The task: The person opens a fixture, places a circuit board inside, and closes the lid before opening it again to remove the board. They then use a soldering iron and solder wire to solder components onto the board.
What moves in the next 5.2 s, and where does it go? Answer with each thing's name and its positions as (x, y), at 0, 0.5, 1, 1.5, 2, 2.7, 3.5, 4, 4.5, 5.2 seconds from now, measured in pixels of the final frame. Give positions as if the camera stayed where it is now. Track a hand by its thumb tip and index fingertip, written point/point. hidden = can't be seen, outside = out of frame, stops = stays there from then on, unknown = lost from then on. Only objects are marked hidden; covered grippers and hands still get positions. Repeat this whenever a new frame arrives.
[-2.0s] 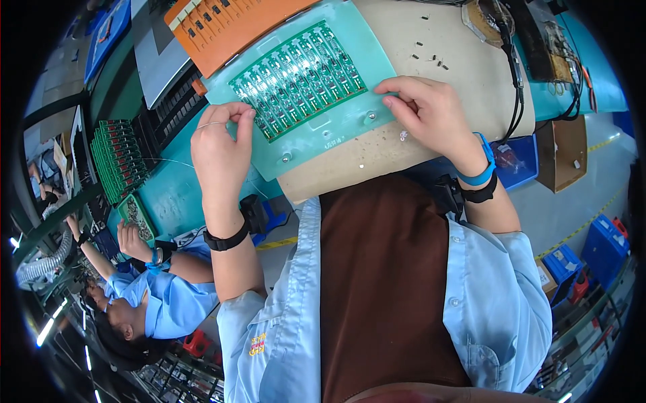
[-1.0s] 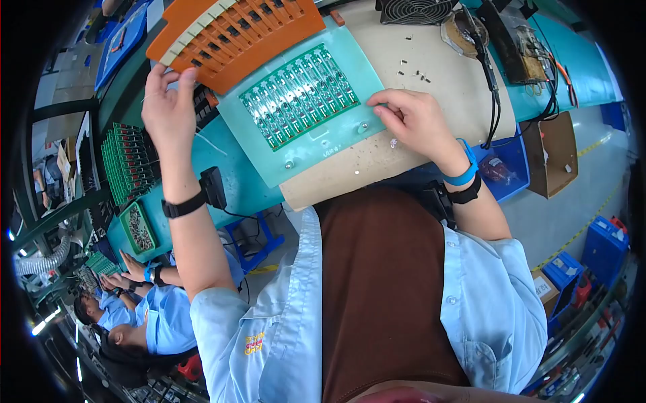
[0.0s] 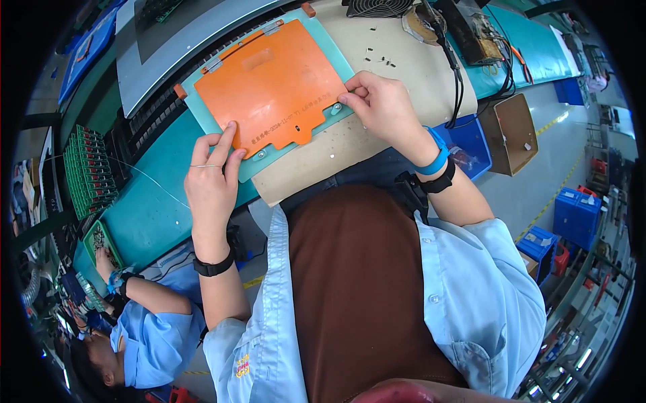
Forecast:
green soldering fixture with circuit board: (273, 93) (273, 93) (273, 93) (273, 93) (273, 93) (270, 90) (308, 97) (305, 87) (286, 96) (283, 92)
orange hinged fixture lid: (271, 89) (271, 89) (271, 89) (271, 89) (271, 89) (270, 86) (357, 220) hidden hidden hidden
thin silver solder wire: (161, 187) (158, 187) (157, 188) (149, 189) (148, 190) (161, 205) (143, 173) (186, 178) (175, 223) (179, 181)
left hand: (239, 149)/(235, 124) (246, 152)/(233, 125) (248, 151)/(234, 124) (242, 154)/(234, 127) (242, 154)/(236, 128) (220, 147)/(197, 123) (241, 199)/(237, 187) (239, 158)/(225, 138) (251, 159)/(241, 154) (231, 158)/(218, 133)
right hand: (345, 95)/(349, 89) (345, 96)/(350, 90) (329, 109)/(330, 99) (301, 130)/(301, 117) (259, 157)/(251, 142) (342, 80)/(346, 56) (381, 87)/(340, 58) (391, 59)/(355, 53) (330, 63)/(319, 50) (341, 63)/(335, 30)

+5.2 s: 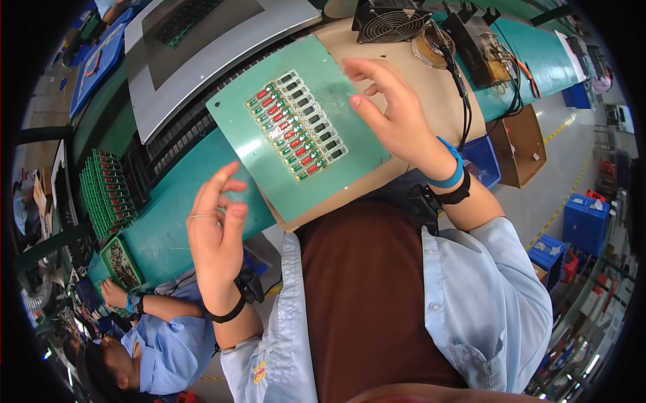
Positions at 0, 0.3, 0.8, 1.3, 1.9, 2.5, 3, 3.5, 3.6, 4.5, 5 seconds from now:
thin silver solder wire: (202, 216) (265, 170) (324, 159) (333, 148) (309, 144) (320, 163) (315, 186) (307, 193) (309, 197) (268, 245) (263, 249)
left hand: (251, 196)/(236, 168) (254, 195)/(282, 117) (296, 188)/(297, 162) (302, 299)/(316, 198) (267, 223)/(267, 186) (277, 217)/(255, 161) (257, 257)/(189, 189) (249, 256)/(172, 192) (249, 256)/(167, 197) (223, 284)/(124, 290) (220, 280)/(128, 284)
right hand: (353, 97)/(346, 64) (303, 178)/(284, 173) (349, 143)/(343, 149) (360, 109)/(353, 112) (360, 113)/(355, 114) (404, 113)/(393, 112) (406, 106)/(395, 104) (418, 111)/(405, 108) (421, 120)/(408, 115) (378, 190)/(376, 192) (375, 196)/(372, 198)

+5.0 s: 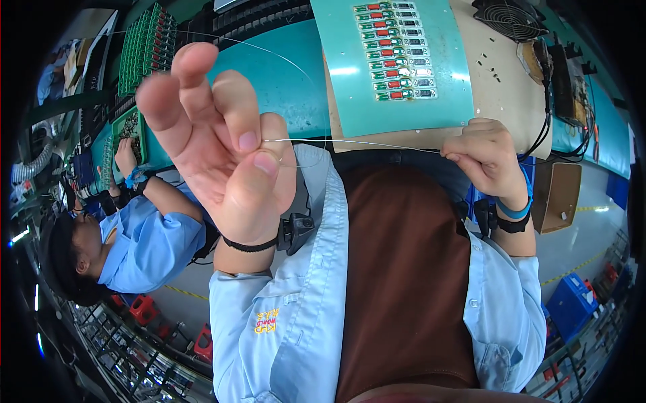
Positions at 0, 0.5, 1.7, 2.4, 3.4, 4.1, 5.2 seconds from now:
thin silver solder wire: (338, 141) (333, 136) (407, 101) (496, 111) (490, 122) (437, 177) (426, 105)
left hand: (276, 150)/(148, 82) (267, 159)/(167, 143) (324, 144)/(308, 90) (323, 107)/(322, 59) (352, 122)/(367, 122) (388, 153)/(394, 129) (376, 106)/(386, 105)
right hand: (453, 153)/(450, 154) (457, 154)/(456, 153) (470, 140)/(469, 142) (551, 130)/(536, 122) (604, 159)/(594, 154) (525, 156)/(520, 157) (462, 111)/(469, 105)

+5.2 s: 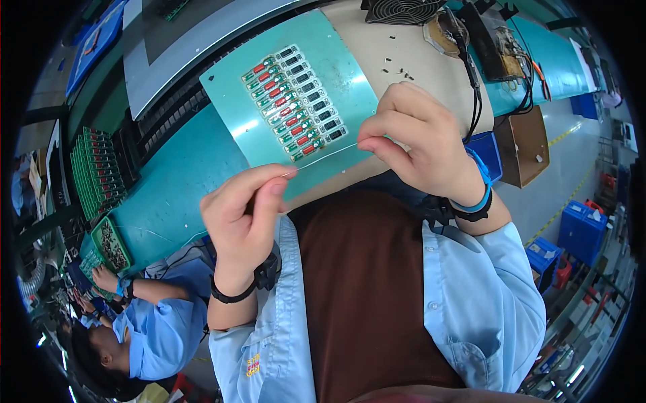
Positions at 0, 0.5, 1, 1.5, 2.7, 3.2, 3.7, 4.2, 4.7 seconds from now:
thin silver solder wire: (325, 157) (313, 143) (206, 112) (173, 123) (208, 78) (211, 79) (216, 80) (215, 76) (208, 85)
black-handled soldering iron: (465, 55) (465, 55) (477, 57) (492, 99) (337, 97) (340, 96) (341, 96) (340, 93) (348, 91)
left hand: (281, 179)/(290, 174) (253, 156)/(247, 146) (181, 127)/(173, 119) (137, 146)/(133, 136) (166, 86)/(162, 76) (166, 88)/(163, 77) (171, 87)/(167, 76) (172, 86)/(167, 75) (160, 98)/(153, 86)
right hand: (366, 143)/(369, 136) (375, 130)/(375, 127) (506, 92)/(482, 62) (514, 135)/(505, 97) (335, 134)/(340, 95) (340, 136)/(343, 95) (340, 137)/(344, 95) (341, 136)/(344, 93) (350, 146)/(352, 96)

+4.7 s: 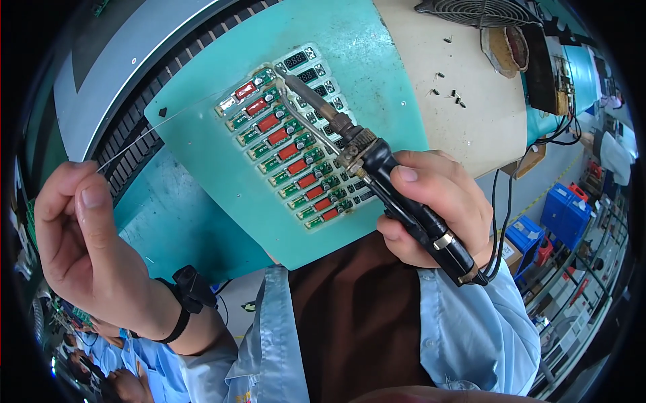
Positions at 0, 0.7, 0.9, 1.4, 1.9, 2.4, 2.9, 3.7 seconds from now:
thin silver solder wire: (156, 127) (178, 127) (180, 125) (183, 125) (180, 121) (176, 130) (189, 135) (195, 133)
black-handled soldering iron: (394, 183) (384, 189) (383, 189) (382, 187) (387, 187) (392, 186) (383, 199) (383, 199)
left hand: (93, 178)/(79, 161) (116, 163)/(105, 148) (118, 161)/(107, 145) (124, 158)/(113, 142) (120, 157)/(108, 142) (117, 170)/(105, 156) (127, 169)/(115, 155) (138, 164)/(125, 149)
right hand: (372, 222)/(390, 170) (364, 230)/(382, 168) (363, 232)/(380, 168) (360, 234)/(377, 164) unknown

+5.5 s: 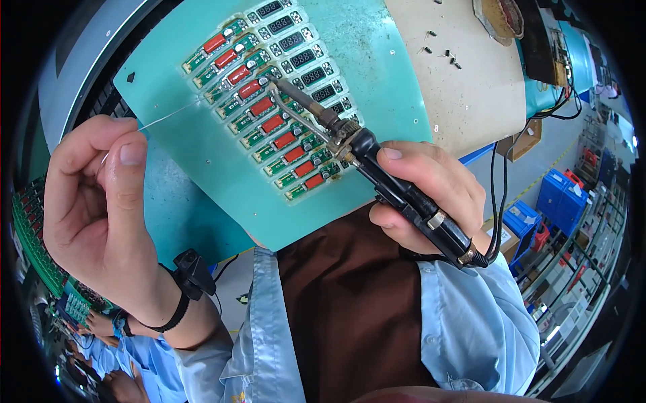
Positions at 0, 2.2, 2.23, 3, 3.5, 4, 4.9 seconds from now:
thin silver solder wire: hidden (195, 118) (195, 118) (190, 120) (197, 113) (203, 114) (206, 109)
black-handled soldering iron: hidden (394, 186) (394, 186) (399, 184) (400, 189) (394, 188) (409, 187)

